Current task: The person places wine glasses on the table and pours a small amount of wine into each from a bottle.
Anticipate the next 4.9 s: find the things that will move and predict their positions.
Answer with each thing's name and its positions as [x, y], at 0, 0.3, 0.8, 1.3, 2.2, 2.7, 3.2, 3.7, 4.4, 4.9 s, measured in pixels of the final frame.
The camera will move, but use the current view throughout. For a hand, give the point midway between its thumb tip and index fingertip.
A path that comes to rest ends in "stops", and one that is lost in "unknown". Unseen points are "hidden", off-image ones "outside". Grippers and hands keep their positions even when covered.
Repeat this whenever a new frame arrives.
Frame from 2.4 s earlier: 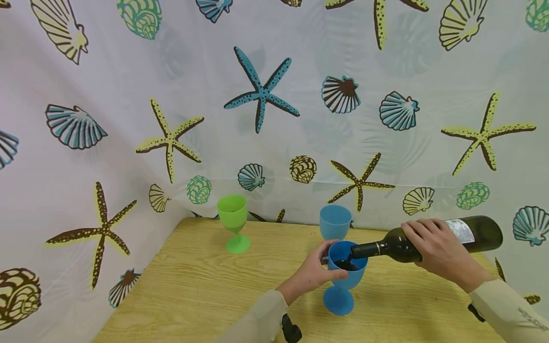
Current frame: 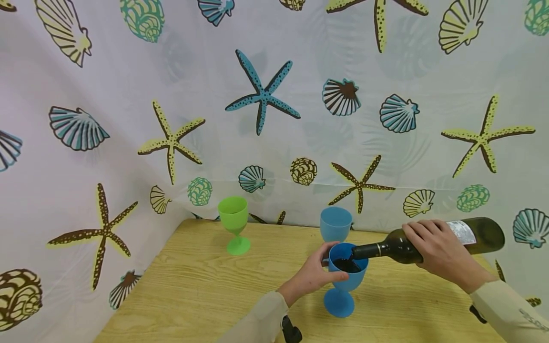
dark green wine bottle: [431, 242] [431, 248] [427, 258] [424, 265] [426, 268] [426, 268] [435, 269] [424, 262] [417, 265] [413, 261]
right hand: [380, 237] [381, 242] [379, 247] [378, 250] [376, 252] [381, 252] [387, 253] [389, 248] [385, 241] [384, 238]

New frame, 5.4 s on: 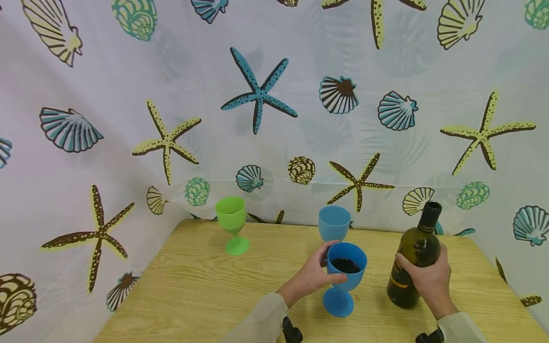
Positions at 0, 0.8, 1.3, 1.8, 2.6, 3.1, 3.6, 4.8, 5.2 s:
dark blue plastic wine glass: [344, 275] [344, 275] [344, 275] [339, 273] [316, 257] [300, 244] [292, 235] [286, 226] [286, 225]
left hand: [322, 246] [324, 247] [323, 247] [318, 244] [297, 232] [281, 221] [274, 212] [269, 205] [269, 204]

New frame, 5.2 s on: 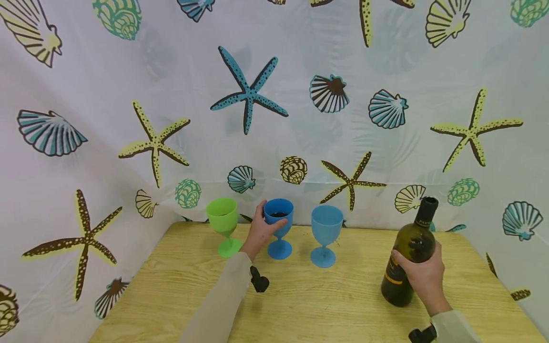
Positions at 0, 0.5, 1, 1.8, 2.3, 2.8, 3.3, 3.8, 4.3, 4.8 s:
light blue plastic wine glass: [326, 233] [326, 233] [326, 233] [325, 234] [325, 234] [326, 236] [325, 237] [323, 244] [323, 250] [324, 255]
left hand: [261, 205] [262, 196] [288, 196] [307, 208] [308, 208] [308, 209] [306, 212] [304, 219] [304, 224] [305, 228]

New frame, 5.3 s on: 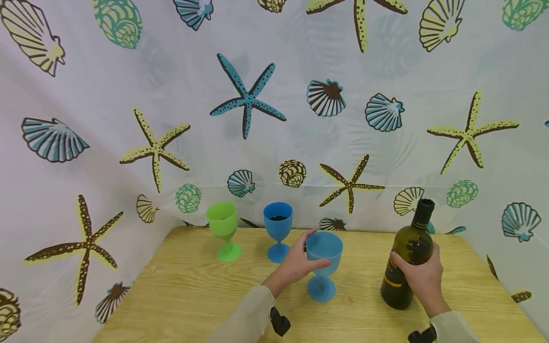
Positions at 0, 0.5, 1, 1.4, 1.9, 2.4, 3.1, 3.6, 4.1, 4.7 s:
dark green wine bottle: [407, 259] [405, 260] [398, 258] [394, 257] [397, 260] [400, 259] [403, 255] [406, 250] [407, 245] [407, 243]
right hand: [380, 236] [377, 237] [365, 238] [358, 241] [357, 244] [357, 246] [360, 244] [362, 240] stops

